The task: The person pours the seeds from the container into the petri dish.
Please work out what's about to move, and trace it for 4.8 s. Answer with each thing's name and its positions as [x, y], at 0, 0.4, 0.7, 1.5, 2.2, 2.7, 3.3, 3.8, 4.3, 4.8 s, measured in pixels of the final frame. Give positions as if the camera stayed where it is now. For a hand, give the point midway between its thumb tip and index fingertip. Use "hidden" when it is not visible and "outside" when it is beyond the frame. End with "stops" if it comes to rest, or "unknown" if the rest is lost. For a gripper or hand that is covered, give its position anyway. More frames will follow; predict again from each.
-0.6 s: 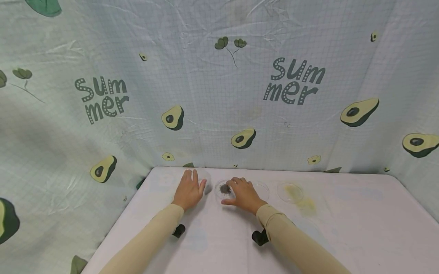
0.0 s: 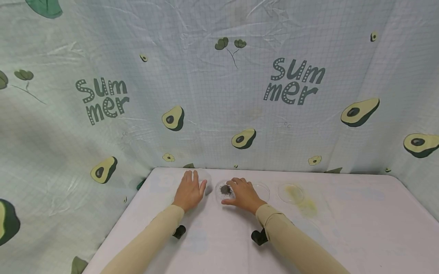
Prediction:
right hand: [221, 193] [222, 193] [221, 193] [222, 192] [222, 191] [221, 191] [221, 191] [222, 190] [225, 188] [232, 187]

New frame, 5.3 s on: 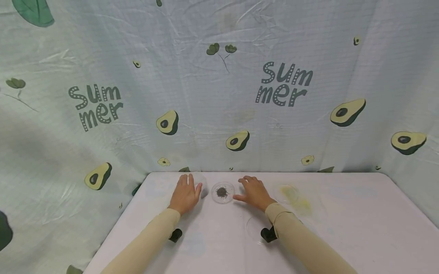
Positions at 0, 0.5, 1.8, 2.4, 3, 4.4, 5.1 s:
clear plastic seed container: [195, 186] [195, 186] [195, 186] [195, 186] [196, 186] [197, 182] [208, 182]
left hand: [193, 180] [193, 180] [193, 179] [194, 180] [189, 184] [190, 181] [202, 180]
right hand: [233, 189] [239, 189] [247, 189] [248, 191] [250, 194] stops

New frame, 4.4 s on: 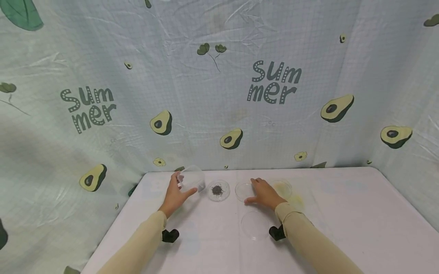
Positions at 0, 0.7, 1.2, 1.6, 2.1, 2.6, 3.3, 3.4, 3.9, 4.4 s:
clear plastic seed container: [192, 181] [203, 180] [209, 179] [215, 179] [222, 178] [225, 178] [227, 176] [227, 176] [229, 176] [231, 176]
left hand: [185, 180] [196, 179] [202, 178] [209, 177] [216, 177] [219, 176] [221, 176] [221, 176] [224, 176] [227, 175]

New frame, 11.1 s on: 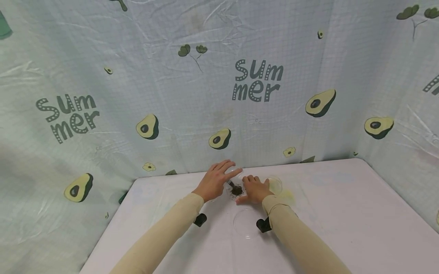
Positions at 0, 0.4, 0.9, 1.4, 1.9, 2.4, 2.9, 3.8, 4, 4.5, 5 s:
clear plastic seed container: [231, 176] [228, 176] [223, 175] [216, 175] [208, 177] [201, 181] [191, 185] [184, 191] stops
left hand: [229, 175] [224, 174] [217, 173] [210, 174] [203, 176] [195, 179] [188, 183] [178, 190] [177, 191] [173, 193] [176, 187]
right hand: [237, 191] [237, 192] [236, 187] [233, 187] [231, 189] [232, 193] [232, 196] [234, 203] [235, 204] [236, 205] [237, 210]

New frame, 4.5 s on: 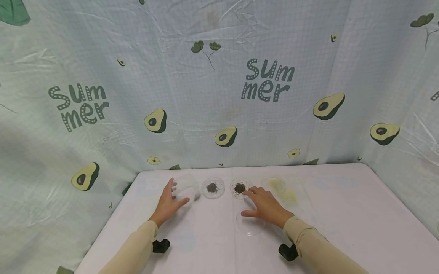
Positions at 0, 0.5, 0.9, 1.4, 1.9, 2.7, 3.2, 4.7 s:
clear petri dish lid: [251, 221] [251, 221] [251, 221] [251, 221] [250, 217] [248, 208] [246, 202] [241, 189]
left hand: [177, 188] [180, 183] [184, 181] stops
right hand: [240, 204] [241, 208] [241, 216] [242, 222] [241, 217] [240, 207] [238, 201] [234, 190]

